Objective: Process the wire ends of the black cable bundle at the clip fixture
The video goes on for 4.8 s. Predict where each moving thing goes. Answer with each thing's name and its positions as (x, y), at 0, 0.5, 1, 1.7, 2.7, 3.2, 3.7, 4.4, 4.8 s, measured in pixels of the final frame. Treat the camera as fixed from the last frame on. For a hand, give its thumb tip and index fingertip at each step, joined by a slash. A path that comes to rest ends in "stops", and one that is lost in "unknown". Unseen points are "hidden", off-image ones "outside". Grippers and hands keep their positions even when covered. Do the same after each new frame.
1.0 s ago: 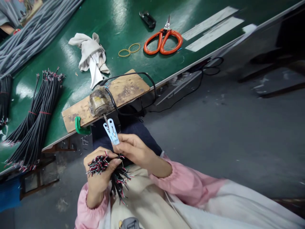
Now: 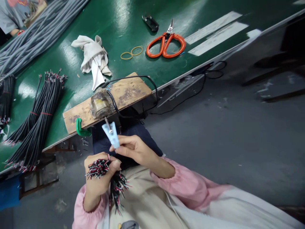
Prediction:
black cable bundle with red and white wire ends: (109, 176) (111, 175) (112, 173) (110, 177) (108, 167) (111, 173) (114, 182) (111, 169) (109, 179)
left hand: (119, 158)/(119, 169) (124, 161)/(118, 168) (121, 158)/(118, 161) (124, 164)/(119, 166) (120, 152)/(118, 156) (123, 160)/(119, 163) (123, 165)/(125, 164) (118, 158)/(117, 158) (120, 160)/(116, 166)
right hand: (114, 150)/(110, 153) (117, 150)/(114, 154) (121, 152)/(123, 159) (117, 132)/(115, 143) (118, 120)/(108, 142) (122, 148)/(122, 159) (120, 157)/(125, 164) (122, 163)/(120, 166) (118, 162)/(119, 161)

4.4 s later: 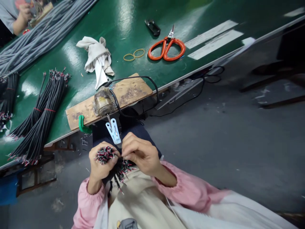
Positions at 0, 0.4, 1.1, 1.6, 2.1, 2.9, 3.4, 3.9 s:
black cable bundle with red and white wire ends: (112, 163) (110, 173) (111, 170) (106, 170) (108, 168) (109, 164) (108, 175) (109, 172)
left hand: (119, 153)/(117, 154) (120, 155)/(116, 162) (125, 155)/(124, 160) (114, 151)/(115, 153) (116, 148)/(118, 149) (115, 154)/(114, 155) (118, 157)/(117, 162) (119, 154)/(117, 158)
right hand: (123, 157)/(121, 160) (119, 156)/(119, 156) (125, 149)/(124, 157) (113, 119)/(108, 134) (115, 120)/(109, 136) (127, 172)/(125, 176) (120, 150)/(113, 151) (118, 155)/(116, 150)

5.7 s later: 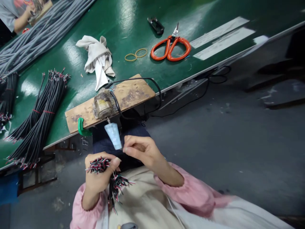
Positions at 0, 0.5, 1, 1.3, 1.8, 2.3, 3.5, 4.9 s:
black cable bundle with red and white wire ends: (108, 174) (112, 176) (110, 171) (111, 170) (111, 171) (109, 173) (119, 173) (114, 180)
left hand: (119, 158)/(121, 167) (119, 163)/(117, 163) (117, 156)/(119, 160) (118, 156)/(119, 160) (115, 152)/(113, 146) (115, 154)/(112, 146) (119, 156)/(125, 158) (121, 166)/(113, 164)
right hand: (124, 151)/(123, 155) (122, 152)/(124, 161) (116, 154)/(116, 159) (119, 154)/(119, 158) (117, 152)/(115, 156) (116, 152)/(112, 152) (115, 121)/(105, 139) (123, 163)/(121, 165)

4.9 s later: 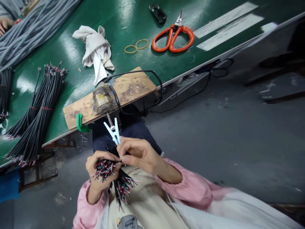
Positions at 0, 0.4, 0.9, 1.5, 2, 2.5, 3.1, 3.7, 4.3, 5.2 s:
black cable bundle with red and white wire ends: (113, 176) (107, 176) (107, 177) (109, 173) (109, 174) (108, 174) (109, 174) (108, 171) (111, 172) (106, 177)
left hand: (120, 161)/(113, 160) (114, 157)/(112, 162) (115, 157)/(116, 165) (119, 154)/(117, 159) (117, 153)/(121, 158) (115, 153)/(119, 159) (117, 152)/(121, 160) (118, 150)/(121, 151) (121, 153)/(123, 156) (116, 155)/(117, 165)
right hand: (122, 158)/(121, 160) (118, 156)/(120, 159) (115, 154)/(116, 156) (125, 148)/(114, 151) (117, 147)/(116, 153) (120, 148)/(114, 151) (121, 147)/(118, 153) (114, 120)/(103, 135) (127, 138)/(123, 147) (118, 156)/(112, 155)

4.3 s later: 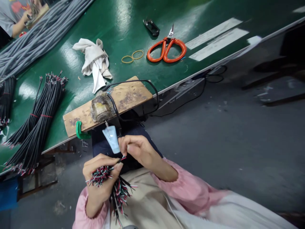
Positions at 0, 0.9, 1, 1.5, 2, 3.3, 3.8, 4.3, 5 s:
black cable bundle with red and white wire ends: (110, 181) (105, 186) (106, 187) (108, 184) (104, 179) (118, 184) (110, 184) (109, 182) (109, 187)
left hand: (120, 161)/(122, 164) (116, 163)/(117, 173) (117, 163)/(118, 174) (119, 164)/(120, 173) (117, 160)/(113, 164) (132, 169)/(124, 176) (119, 163)/(120, 170) (118, 160)/(118, 165) (132, 174)/(126, 176)
right hand: (125, 147)/(122, 155) (117, 164)/(111, 164) (117, 162)/(114, 166) (118, 161)/(118, 163) (108, 125)/(106, 142) (118, 166)/(117, 169) (121, 160)/(118, 163) (118, 156)/(119, 161) (124, 156)/(123, 163)

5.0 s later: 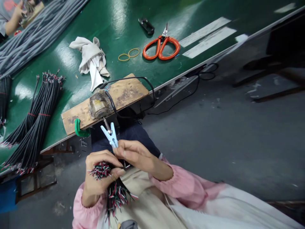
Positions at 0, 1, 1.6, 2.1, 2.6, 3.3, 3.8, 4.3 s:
black cable bundle with red and white wire ends: (109, 181) (109, 175) (118, 176) (115, 172) (114, 173) (106, 176) (104, 177) (107, 183)
left hand: (130, 168)/(125, 170) (120, 157)/(120, 163) (126, 162)/(121, 161) (120, 161)/(121, 161) (126, 159)/(121, 165) (112, 157)/(110, 159) (110, 156)/(104, 153) (113, 167)/(108, 171)
right hand: (123, 151)/(122, 158) (124, 143)/(117, 152) (122, 152)/(121, 160) (117, 157)/(120, 163) (114, 157)/(116, 162) (112, 155)/(113, 158) (111, 152)/(108, 156) (113, 153)/(112, 158)

